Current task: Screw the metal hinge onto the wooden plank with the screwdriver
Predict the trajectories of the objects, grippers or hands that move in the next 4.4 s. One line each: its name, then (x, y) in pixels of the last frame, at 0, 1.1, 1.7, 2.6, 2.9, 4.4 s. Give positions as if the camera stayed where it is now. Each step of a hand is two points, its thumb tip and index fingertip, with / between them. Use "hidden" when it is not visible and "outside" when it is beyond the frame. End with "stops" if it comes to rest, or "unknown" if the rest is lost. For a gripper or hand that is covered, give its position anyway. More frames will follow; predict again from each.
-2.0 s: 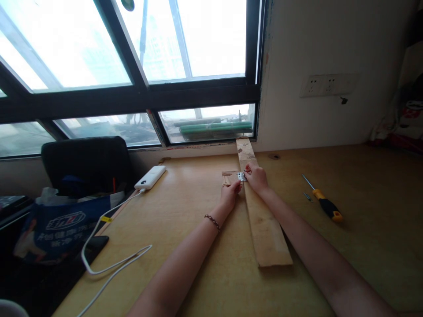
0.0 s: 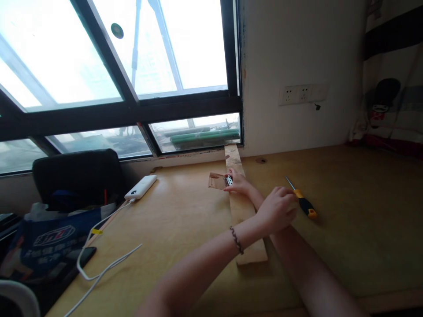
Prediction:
yellow and black screwdriver: (303, 202) (223, 146) (207, 173) (188, 158) (201, 158) (209, 158)
left hand: (295, 210)/(300, 204) (236, 154)/(226, 145) (217, 180)/(209, 179) (189, 149)/(190, 152) (206, 152)/(203, 153) (221, 158)/(214, 159)

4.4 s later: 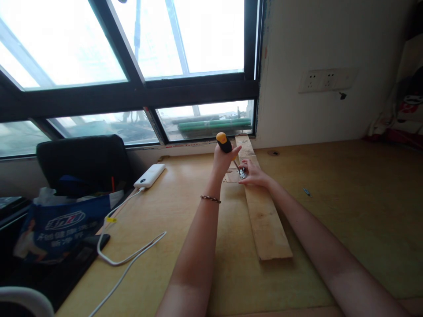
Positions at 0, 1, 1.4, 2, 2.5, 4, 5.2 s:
left hand: (241, 147)/(232, 148) (240, 150)/(230, 153) (238, 150)/(229, 154) (239, 150)/(229, 155) (238, 150)/(228, 155) (242, 150)/(232, 148) (232, 150)/(221, 148)

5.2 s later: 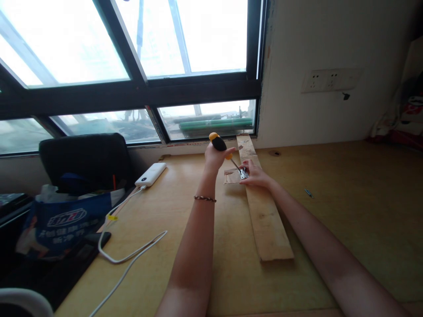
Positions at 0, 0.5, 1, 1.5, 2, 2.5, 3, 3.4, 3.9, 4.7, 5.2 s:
yellow and black screwdriver: (221, 146) (222, 146) (226, 146) (210, 139) (203, 138) (211, 137) (224, 140) (226, 142) (230, 143) (237, 145) (236, 144)
left hand: (234, 149)/(223, 147) (231, 152)/(225, 141) (233, 153)/(233, 143) (218, 148)/(215, 135) (212, 146)/(208, 132) (219, 145)/(215, 131) (232, 147)/(228, 136) (233, 148)/(229, 139) (237, 149)/(234, 140) (250, 148)/(238, 143) (246, 149)/(233, 140)
right hand: (241, 183)/(241, 167) (240, 183)/(240, 167) (241, 183)/(241, 166) (240, 184)/(240, 164) (241, 184)/(239, 160) (246, 178)/(249, 157) stops

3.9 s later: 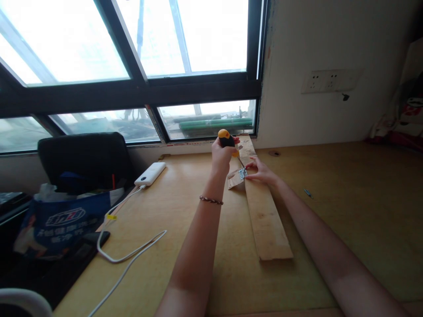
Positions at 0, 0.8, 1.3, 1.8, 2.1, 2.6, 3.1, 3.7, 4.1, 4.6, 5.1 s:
yellow and black screwdriver: (230, 143) (237, 144) (236, 143) (237, 141) (237, 143) (236, 142) (240, 140) (251, 137) (252, 136) (243, 137) (244, 138)
left hand: (237, 149)/(234, 139) (249, 148)/(237, 142) (246, 148)/(232, 140) (243, 146)/(235, 136) (247, 147)/(235, 137) (246, 148)/(237, 139) (246, 148)/(240, 140) (259, 140)/(253, 139) (263, 140)/(255, 145) (254, 141)/(248, 146) (255, 147)/(249, 147)

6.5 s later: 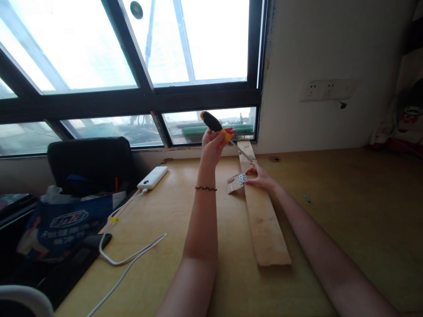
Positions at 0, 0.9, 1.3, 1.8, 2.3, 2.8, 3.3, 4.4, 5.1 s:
yellow and black screwdriver: (219, 129) (235, 225) (232, 229) (232, 230) (231, 234) (228, 234) (228, 236) (233, 231) (233, 231)
small metal screw: (307, 198) (304, 198) (303, 198) (304, 198) (304, 198) (303, 200) (304, 200) (304, 190) (248, 175)
left hand: (226, 132)/(224, 126) (230, 216)/(240, 211) (229, 218)/(238, 215) (228, 222)/(239, 219) (228, 223)/(238, 224) (224, 222)/(236, 224) (224, 219)/(234, 222) (241, 193)/(237, 173) (236, 188)/(233, 173)
right hand: (245, 183)/(248, 164) (305, 196)/(301, 192) (305, 198)/(300, 196) (306, 199)/(301, 197) (305, 198)/(303, 198) (304, 198)/(305, 201) (302, 198)/(304, 201) (304, 190)/(303, 190) (248, 172)/(248, 171)

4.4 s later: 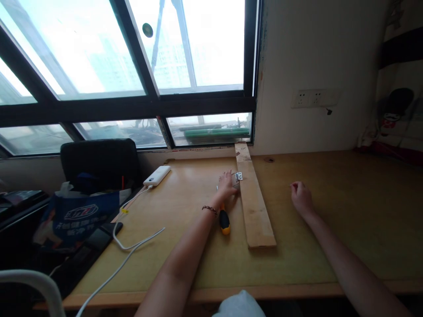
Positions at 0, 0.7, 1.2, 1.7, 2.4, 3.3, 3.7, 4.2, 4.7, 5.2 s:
small metal screw: (290, 185) (242, 172) (240, 174) (239, 176) (238, 177) hidden hidden hidden hidden hidden
small metal screw: hidden (293, 196) (293, 196) (293, 196) (293, 196) (292, 195) (292, 195) (252, 173) (241, 174) (241, 174)
left hand: (237, 189)/(233, 171) (232, 185)/(230, 172) stops
right hand: (292, 185)/(291, 186) (242, 170)/(242, 169) (239, 175)/(239, 168) (239, 177)/(239, 165) (239, 178)/(237, 168) (281, 184)/(284, 183) (293, 196)/(295, 196) (253, 175)/(254, 174) (242, 176)/(242, 175) (241, 176)/(241, 175)

